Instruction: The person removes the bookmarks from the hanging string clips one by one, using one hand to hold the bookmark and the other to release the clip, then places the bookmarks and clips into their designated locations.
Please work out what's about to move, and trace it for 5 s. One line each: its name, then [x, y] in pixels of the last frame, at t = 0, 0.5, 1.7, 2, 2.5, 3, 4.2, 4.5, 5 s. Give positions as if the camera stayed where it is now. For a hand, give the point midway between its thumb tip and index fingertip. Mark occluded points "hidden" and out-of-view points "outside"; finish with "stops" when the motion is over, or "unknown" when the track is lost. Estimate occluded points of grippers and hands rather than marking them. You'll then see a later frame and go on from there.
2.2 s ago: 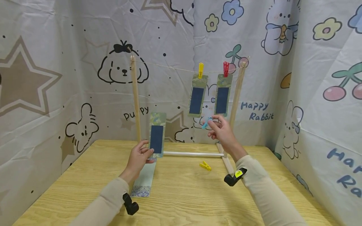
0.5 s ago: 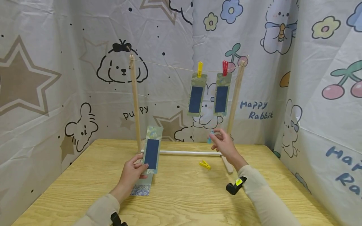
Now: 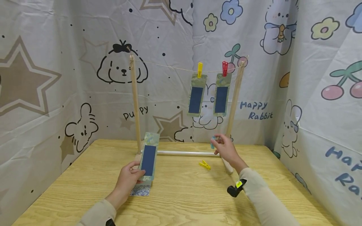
green bookmark with dark blue panel: [149, 157] [148, 164] [146, 175] [145, 175] [146, 175] [145, 175] stops
light blue clothespin: [213, 143] [214, 146] [212, 155] [212, 156] [213, 157] [213, 158] [214, 159] [214, 159] hidden
left hand: [145, 166] [143, 170] [140, 178] [140, 179] [141, 179] [141, 179] [145, 179] [145, 178] [145, 172]
right hand: [211, 137] [210, 141] [208, 152] [207, 154] [208, 155] [208, 156] stops

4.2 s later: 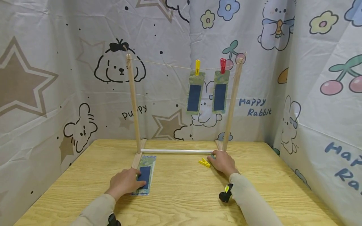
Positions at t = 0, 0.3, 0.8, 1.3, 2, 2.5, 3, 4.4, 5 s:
left hand: [144, 178] [145, 177] [145, 171] [148, 169] [158, 150] [160, 143] [165, 132] [181, 113] [187, 107]
right hand: [208, 155] [208, 156] [209, 156] [209, 153] [210, 137] [211, 126] [212, 114] [207, 85] [204, 67]

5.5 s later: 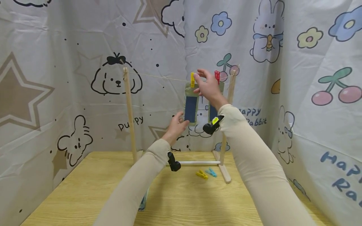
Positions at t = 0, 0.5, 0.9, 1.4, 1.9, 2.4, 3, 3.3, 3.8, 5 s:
green bookmark with dark blue panel: [191, 104] [192, 107] [191, 108] [190, 108] [190, 108] [189, 107] [188, 105] [188, 105] [187, 105] [182, 113]
yellow clothespin: [192, 80] [193, 82] [193, 82] [194, 82] [195, 81] [195, 78] [196, 75] [198, 74] [198, 75] [199, 84]
left hand: [186, 116] [186, 117] [186, 118] [184, 118] [184, 117] [183, 117] [183, 116] [182, 116] [182, 116] [176, 124]
right hand: [195, 73] [192, 76] [193, 77] [196, 77] [198, 76] [200, 75] [201, 72] [203, 71] [201, 71] [200, 79]

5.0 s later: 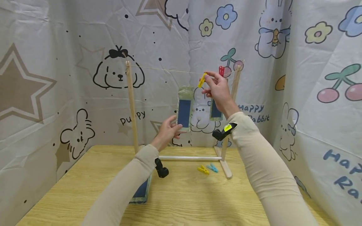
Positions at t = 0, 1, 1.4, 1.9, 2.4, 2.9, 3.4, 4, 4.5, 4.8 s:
green bookmark with dark blue panel: [184, 109] [180, 116] [178, 117] [171, 122] [170, 127] [165, 131] [161, 135] [153, 143] [151, 149] [150, 153]
yellow clothespin: [203, 80] [202, 93] [202, 98] [203, 107] [204, 113] [202, 119] [202, 126] [205, 136] [204, 142] [204, 144]
left hand: [179, 119] [175, 125] [172, 127] [167, 131] [165, 136] [161, 141] [156, 145] [149, 153] [146, 158] [145, 161]
right hand: [203, 75] [202, 87] [203, 93] [203, 101] [204, 107] [202, 113] [202, 120] [204, 129] [203, 135] [203, 138]

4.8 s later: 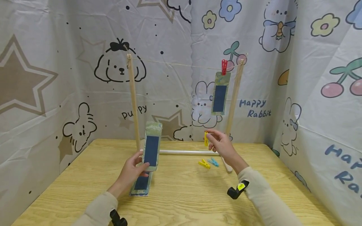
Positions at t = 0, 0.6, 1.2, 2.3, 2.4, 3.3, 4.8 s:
green bookmark with dark blue panel: [152, 147] [149, 154] [146, 163] [142, 177] [142, 177] [143, 178] [142, 182]
yellow clothespin: [206, 139] [206, 147] [205, 157] [204, 170] [204, 170] [202, 169] [203, 172]
left hand: [147, 155] [146, 163] [143, 170] [139, 182] [138, 183] [137, 183] [139, 178]
right hand: [204, 132] [204, 140] [202, 149] [200, 162] [200, 163] [198, 164] [203, 162]

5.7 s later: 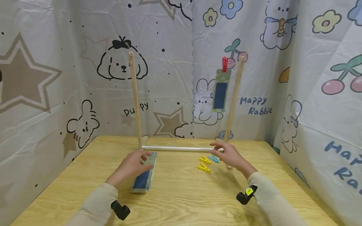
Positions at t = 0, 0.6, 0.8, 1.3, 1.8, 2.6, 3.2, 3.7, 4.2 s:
left hand: [154, 159] [161, 153] [163, 152] [168, 145] [173, 138] [182, 128] [187, 125] [192, 119] [197, 114]
right hand: [209, 147] [215, 135] [216, 132] [218, 122] [223, 114] [227, 100] [228, 94] [227, 88] [229, 79]

